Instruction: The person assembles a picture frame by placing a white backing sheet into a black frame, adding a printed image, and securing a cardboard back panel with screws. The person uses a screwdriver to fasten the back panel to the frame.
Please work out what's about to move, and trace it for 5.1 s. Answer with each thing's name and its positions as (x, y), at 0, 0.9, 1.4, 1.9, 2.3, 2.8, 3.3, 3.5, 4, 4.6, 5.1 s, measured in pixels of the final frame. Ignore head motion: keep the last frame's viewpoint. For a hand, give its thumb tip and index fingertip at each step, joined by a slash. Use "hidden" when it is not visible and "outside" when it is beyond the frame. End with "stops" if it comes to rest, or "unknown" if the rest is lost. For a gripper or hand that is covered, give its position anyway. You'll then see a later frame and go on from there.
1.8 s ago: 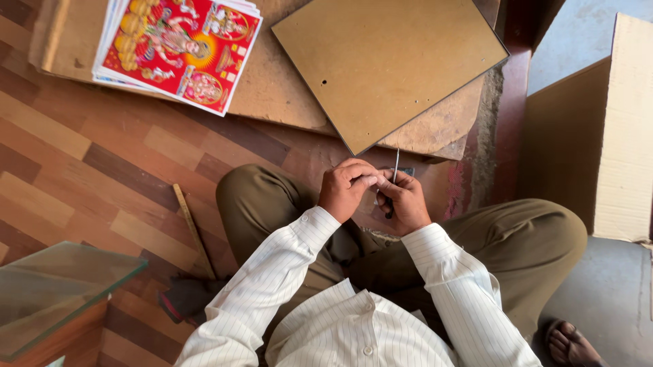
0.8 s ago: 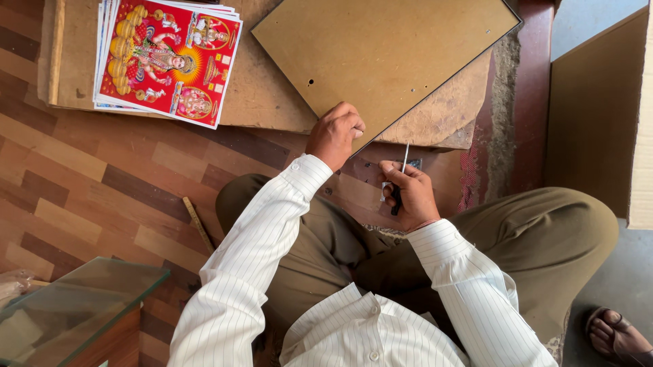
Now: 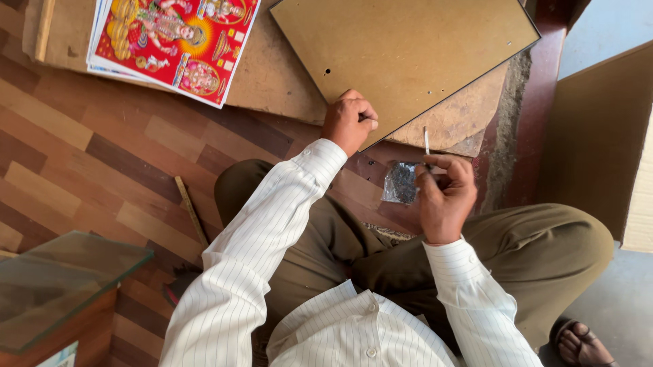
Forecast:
picture frame with brown back panel: (403, 51) (412, 33) (412, 37) (412, 37) (411, 37) (412, 36) (410, 33) (410, 32) (407, 31) (408, 31) (411, 34)
black-handled screwdriver: (428, 163) (402, 111) (395, 112) (397, 111) (396, 111) (397, 109) (401, 104) (398, 107) (388, 96) (393, 101) (404, 95)
left hand: (373, 124)/(371, 120) (383, 124)/(385, 116) (382, 123)/(385, 121) (382, 123)/(385, 121) (382, 124)/(385, 121) (383, 122)/(387, 120) (383, 120)/(385, 119) (383, 119)/(385, 119) (396, 111)/(394, 107) stops
right hand: (419, 168)/(427, 158) (411, 110)/(418, 74) (403, 109)/(408, 72) (403, 109)/(407, 74) (404, 109)/(403, 80) (398, 107)/(404, 79) (391, 101)/(412, 88) (393, 104)/(401, 68) (388, 96)/(377, 70) (389, 94)/(391, 77) (395, 99)/(400, 86)

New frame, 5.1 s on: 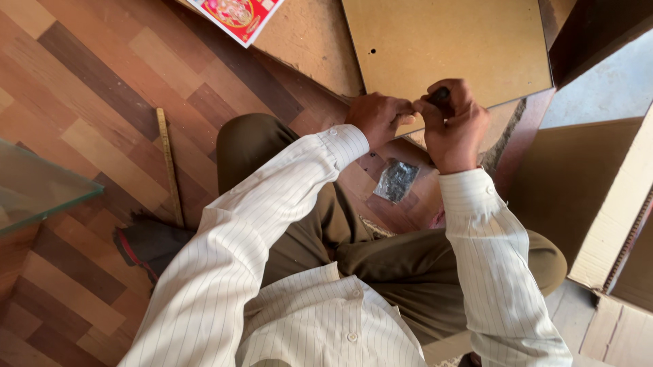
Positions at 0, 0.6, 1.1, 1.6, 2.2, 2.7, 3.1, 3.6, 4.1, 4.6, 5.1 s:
right hand: (422, 102)/(433, 91) (425, 99)/(432, 95) (428, 101)/(428, 79) (425, 103)/(429, 86) (434, 102)/(435, 85) (433, 104)/(439, 83) (426, 105)/(444, 113) (429, 103)/(433, 75) (427, 105)/(431, 80) (426, 105)/(431, 80) (422, 105)/(434, 93)

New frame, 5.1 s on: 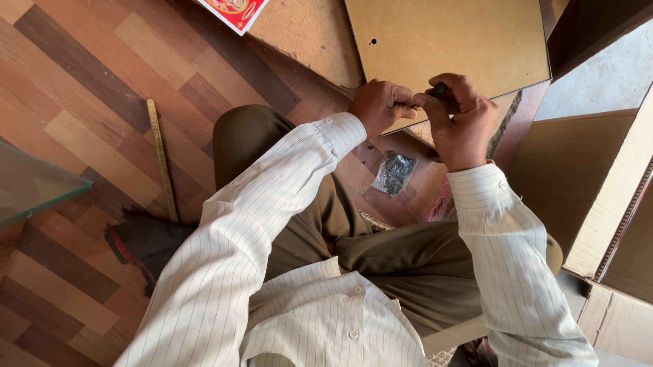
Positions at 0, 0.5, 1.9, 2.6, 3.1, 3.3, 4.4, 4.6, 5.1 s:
picture frame with brown back panel: (448, 45) (447, 45) (448, 46) (450, 50) (451, 53) (451, 53) (438, 46) (413, 42) (413, 59)
black-handled screwdriver: (431, 95) (427, 94) (430, 93) (432, 96) (433, 96) (437, 99) (430, 138) (469, 118) (393, 163)
left hand: (416, 114)/(417, 106) (417, 111)/(414, 106) (415, 112)/(418, 105) (418, 113)/(417, 102) (419, 112)/(420, 107) (414, 111)/(420, 106) (358, 9)/outside (346, 70)/(323, 30) (374, 105)/(378, 96)
right hand: (423, 96)/(435, 84) (426, 93)/(434, 76) (418, 94)/(437, 87) (425, 91)/(431, 87) (428, 96)/(429, 92) (429, 94)/(433, 95) (418, 142)/(422, 133) (459, 127)/(463, 109) (386, 159)/(392, 153)

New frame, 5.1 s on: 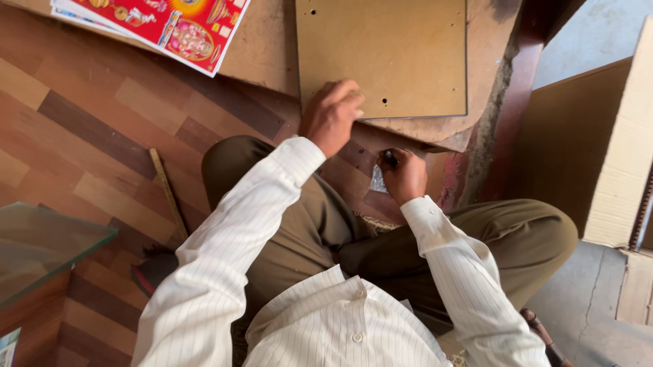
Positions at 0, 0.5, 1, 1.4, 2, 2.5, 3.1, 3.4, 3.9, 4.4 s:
picture frame with brown back panel: (383, 56) (383, 54) (382, 43) (382, 43) (382, 43) (381, 48) (380, 50) (380, 52) (382, 47) (382, 46)
black-handled screwdriver: (391, 160) (387, 163) (398, 172) (394, 172) (396, 175) (391, 175) (390, 175) (392, 173) (448, 115) (429, 103)
left hand: (354, 109)/(355, 100) (360, 112)/(362, 110) (376, 156)/(378, 149) (372, 164)/(374, 159) (377, 104)/(378, 101) (371, 110)/(375, 104) (373, 102)/(374, 99) (377, 104)/(377, 101) (380, 101)/(380, 98) (381, 99)/(381, 98)
right hand: (383, 158)/(388, 151) (367, 172)/(359, 164) (385, 156)/(393, 157) (379, 162)/(388, 163) (386, 151)/(389, 152) (381, 151)/(383, 153) (384, 150)/(384, 152) (388, 148)/(387, 150) (435, 117)/(448, 102) (428, 101)/(453, 71)

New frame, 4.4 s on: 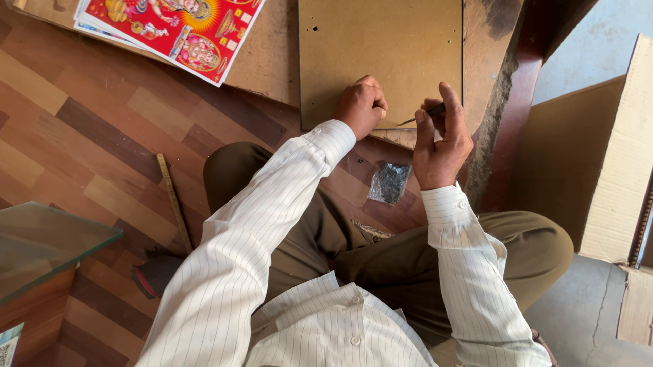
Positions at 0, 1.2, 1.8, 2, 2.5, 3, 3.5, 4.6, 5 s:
black-handled screwdriver: (423, 115) (402, 106) (399, 105) (400, 103) (403, 103) (403, 104) (404, 106) (410, 95) (423, 94)
left hand: (381, 111)/(380, 110) (384, 112)/(385, 112) (384, 110)/(385, 112) (385, 109)/(387, 112) (383, 109)/(389, 113) (384, 110)/(387, 113) (383, 107)/(388, 110) (406, 107)/(399, 110) (411, 106)/(419, 106)
right hand: (423, 113)/(446, 85) (412, 107)/(413, 75) (408, 105)/(406, 73) (406, 103)/(408, 76) (407, 101)/(420, 69) (405, 103)/(420, 72) (401, 104)/(418, 73) (411, 94)/(411, 82) (414, 93)/(429, 87)

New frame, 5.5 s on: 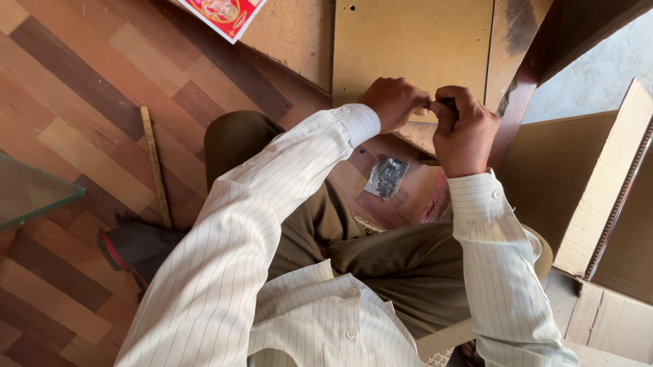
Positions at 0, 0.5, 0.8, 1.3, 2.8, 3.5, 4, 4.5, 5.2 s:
right hand: (439, 101)/(443, 97) (447, 98)/(447, 84) (439, 89)/(453, 99) (447, 96)/(446, 71) (444, 93)/(451, 75) (445, 92)/(459, 96) (448, 101)/(451, 85) (443, 92)/(465, 107) (444, 97)/(457, 74)

